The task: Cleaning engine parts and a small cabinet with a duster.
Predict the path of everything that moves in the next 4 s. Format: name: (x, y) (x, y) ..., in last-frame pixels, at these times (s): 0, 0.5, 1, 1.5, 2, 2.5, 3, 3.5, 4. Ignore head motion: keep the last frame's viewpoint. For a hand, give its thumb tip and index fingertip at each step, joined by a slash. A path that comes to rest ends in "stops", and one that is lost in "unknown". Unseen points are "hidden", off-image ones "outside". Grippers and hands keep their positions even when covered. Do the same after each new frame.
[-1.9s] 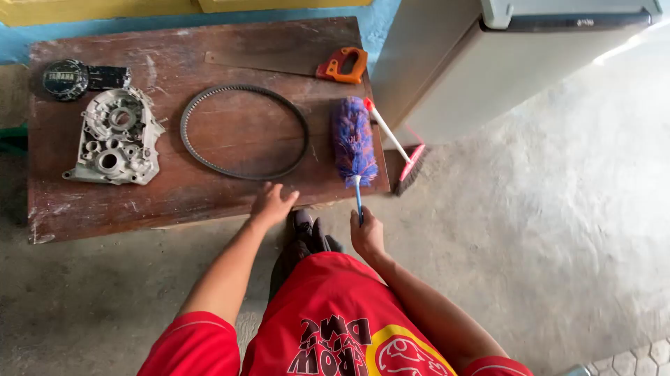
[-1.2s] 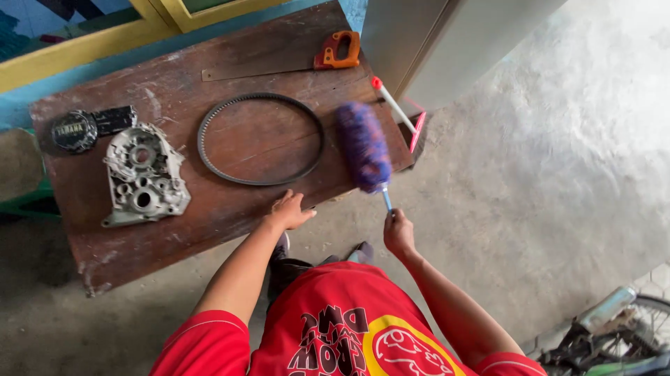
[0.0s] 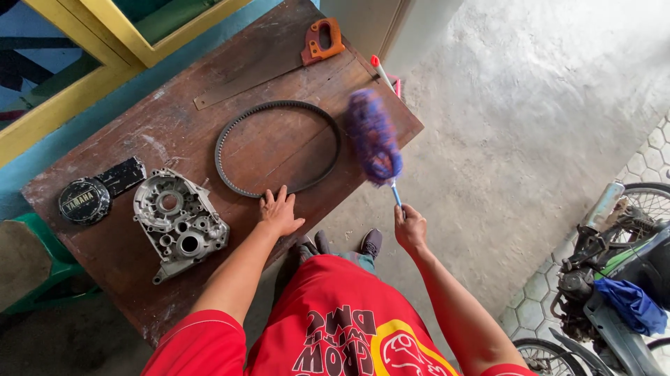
purple and orange duster with blue handle: (376, 143) (392, 143) (265, 111) (262, 115) (320, 102) (368, 76) (330, 119) (348, 125) (328, 103)
black toothed drive belt: (278, 149) (281, 141) (286, 113) (282, 80) (274, 81) (242, 104) (270, 120) (206, 127) (176, 131)
left hand: (303, 221)/(291, 194) (300, 178)/(293, 167) (226, 84)/(240, 75) (214, 71)/(227, 72) (195, 45)/(212, 52) (269, 111)/(261, 121) (280, 178)/(271, 175) (245, 152)/(234, 157) (203, 128)/(198, 137)
right hand: (399, 203)/(400, 210) (403, 208)/(403, 210) (339, 189)/(344, 191) (345, 190)/(350, 197) (366, 189)/(372, 197) (389, 166)/(385, 181) (358, 180)/(366, 193) (361, 182)/(365, 192) (340, 162)/(343, 171)

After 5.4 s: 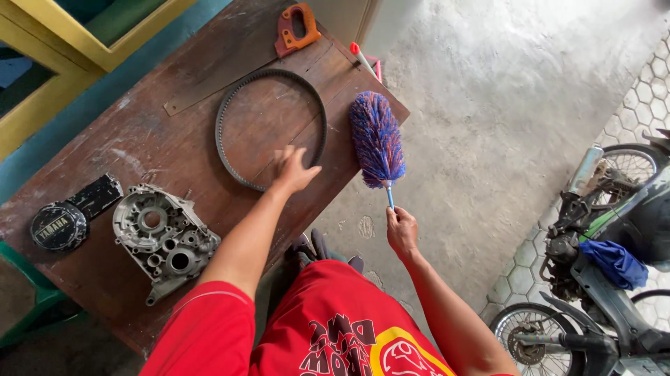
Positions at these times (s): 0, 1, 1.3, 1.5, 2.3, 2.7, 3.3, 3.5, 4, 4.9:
purple and orange duster with blue handle: (379, 146) (387, 147) (381, 143) (365, 159) (310, 169) (295, 173) (225, 179) (211, 185) (197, 140) (151, 129)
left hand: (318, 170)/(304, 149) (283, 215)/(268, 179) (278, 253)/(269, 217) (273, 264)/(263, 229) (276, 291)/(248, 249) (277, 293)/(252, 250) (220, 329)/(220, 290) (175, 316)/(166, 302) (142, 274)/(139, 245) (149, 284)/(138, 251)
right hand: (388, 208)/(388, 207) (386, 208)/(384, 210) (381, 209)/(377, 207) (373, 220)/(372, 228) (341, 229)/(344, 233) (324, 230)/(327, 231) (251, 244)/(256, 242) (245, 245)/(250, 243) (231, 205)/(231, 198) (188, 191)/(189, 191)

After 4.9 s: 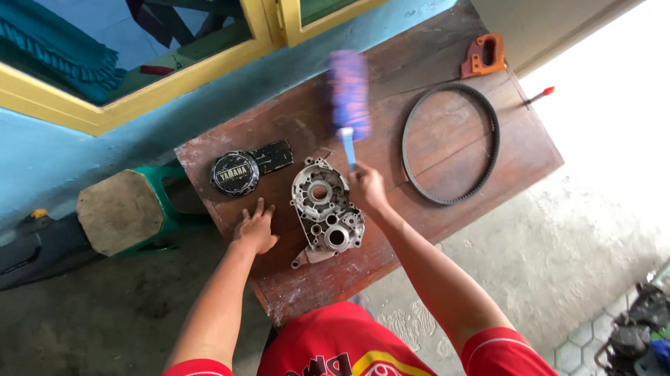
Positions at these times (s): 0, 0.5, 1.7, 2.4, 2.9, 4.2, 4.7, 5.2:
purple and orange duster with blue handle: (350, 102) (282, 117) (250, 139) (245, 117) (237, 114) (220, 81) (189, 101) (166, 81)
left hand: (276, 238)/(272, 204) (276, 233)/(276, 203) (204, 189)/(204, 194) (171, 134)/(178, 135) (162, 120)/(167, 121) (135, 114)/(137, 120) (106, 129)/(110, 133) (114, 131)/(118, 140)
right hand: (357, 170)/(353, 169) (310, 190)/(310, 187) (246, 283)/(283, 257) (219, 264)/(266, 255) (210, 259)/(259, 255) (209, 267)/(260, 262) (207, 267)/(259, 260) (216, 268)/(259, 261)

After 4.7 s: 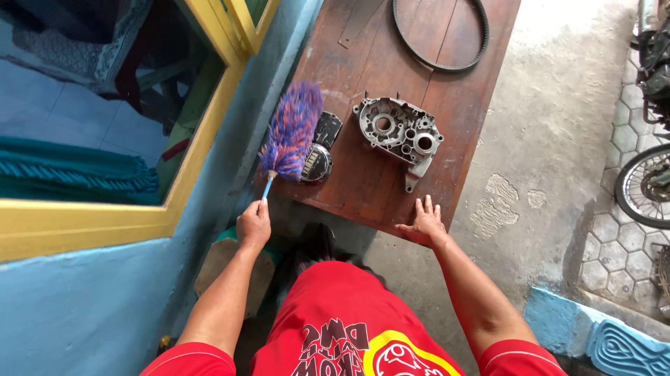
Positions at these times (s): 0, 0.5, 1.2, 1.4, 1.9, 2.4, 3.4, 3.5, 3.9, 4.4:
purple and orange duster with blue handle: (289, 136) (259, 142) (363, 172) (413, 192) (449, 219) (485, 164) (413, 62) (421, 63) (422, 43) (444, 78)
silver engine crankcase: (400, 134) (400, 134) (400, 134) (400, 134) (400, 134) (400, 134) (397, 104) (396, 101) (386, 75) (403, 78)
left hand: (264, 200)/(264, 204) (261, 204)/(265, 211) (357, 233)/(353, 226) (348, 206)/(338, 194) (352, 218)/(344, 195) (377, 171)/(362, 162) (358, 125)/(357, 128) (359, 115)/(356, 119) (352, 80)/(349, 80) (375, 142)/(367, 135)
right hand: (396, 229)/(419, 197) (400, 227)/(417, 201) (394, 232)/(390, 221) (424, 247)/(423, 246) (464, 274)/(466, 277) (461, 212)/(456, 223) (416, 110)/(413, 115) (416, 112)/(414, 120) (409, 92)/(405, 103) (450, 133)/(448, 138)

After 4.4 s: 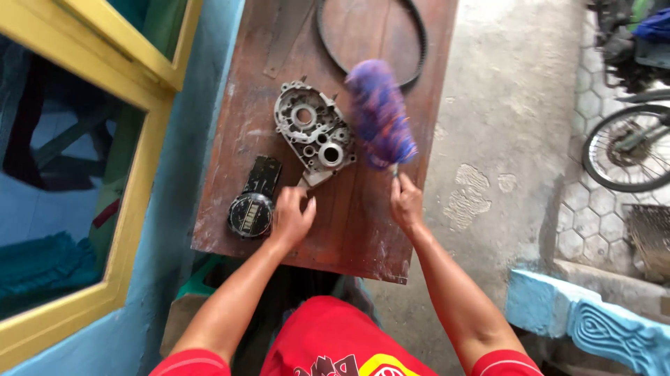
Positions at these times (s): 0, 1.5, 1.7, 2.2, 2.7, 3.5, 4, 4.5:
purple and orange duster with blue handle: (381, 119) (462, 213) (365, 240) (408, 239) (466, 247) (365, 264) (366, 238) (388, 227)
left hand: (314, 201)/(305, 194) (319, 276)/(313, 248) (327, 282)/(323, 249) (333, 288)/(325, 247) (335, 290)/(327, 248) (334, 281)/(324, 253) (333, 284)/(329, 246) (334, 283)/(329, 244)
right hand: (395, 178)/(396, 181) (448, 266)/(447, 267) (409, 294)/(410, 286) (437, 303)/(438, 299) (470, 311)/(470, 311) (419, 303)/(421, 297) (417, 289)/(416, 278) (427, 290)/(428, 280)

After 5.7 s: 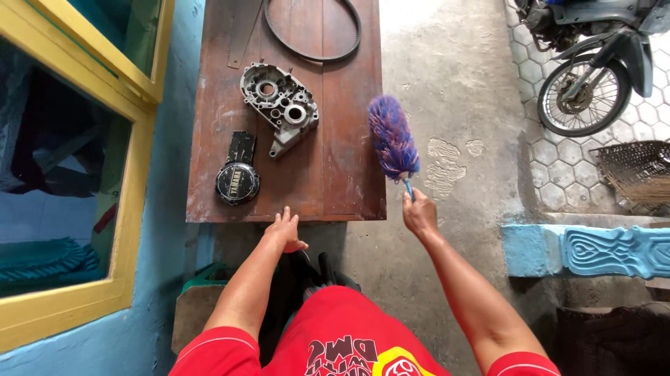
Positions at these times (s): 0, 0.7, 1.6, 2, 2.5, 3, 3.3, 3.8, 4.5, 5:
purple and orange duster with blue handle: (395, 143) (417, 148) (386, 98) (386, 77) (322, 53) (274, 33) (272, 35) (265, 52) (264, 56) (282, 67)
silver engine crankcase: (280, 103) (280, 103) (280, 103) (280, 103) (278, 91) (281, 88) (280, 92) (282, 107) (284, 111) (295, 117)
left hand: (305, 249)/(296, 214) (338, 218)/(325, 195) (370, 212)/(342, 184) (376, 215)/(344, 199) (298, 120)/(281, 125) (304, 107)/(269, 106) (310, 108)/(274, 110) (316, 114)/(283, 123) (286, 119)/(295, 128) (296, 123)/(302, 131)
right hand: (404, 191)/(406, 190) (450, 186)/(459, 192) (424, 133)/(424, 135) (414, 113)/(417, 118) (363, 90)/(372, 98) (307, 69)/(302, 74) (308, 69)/(302, 76) (306, 79)/(302, 85) (305, 80)/(304, 89) (322, 91)/(318, 98)

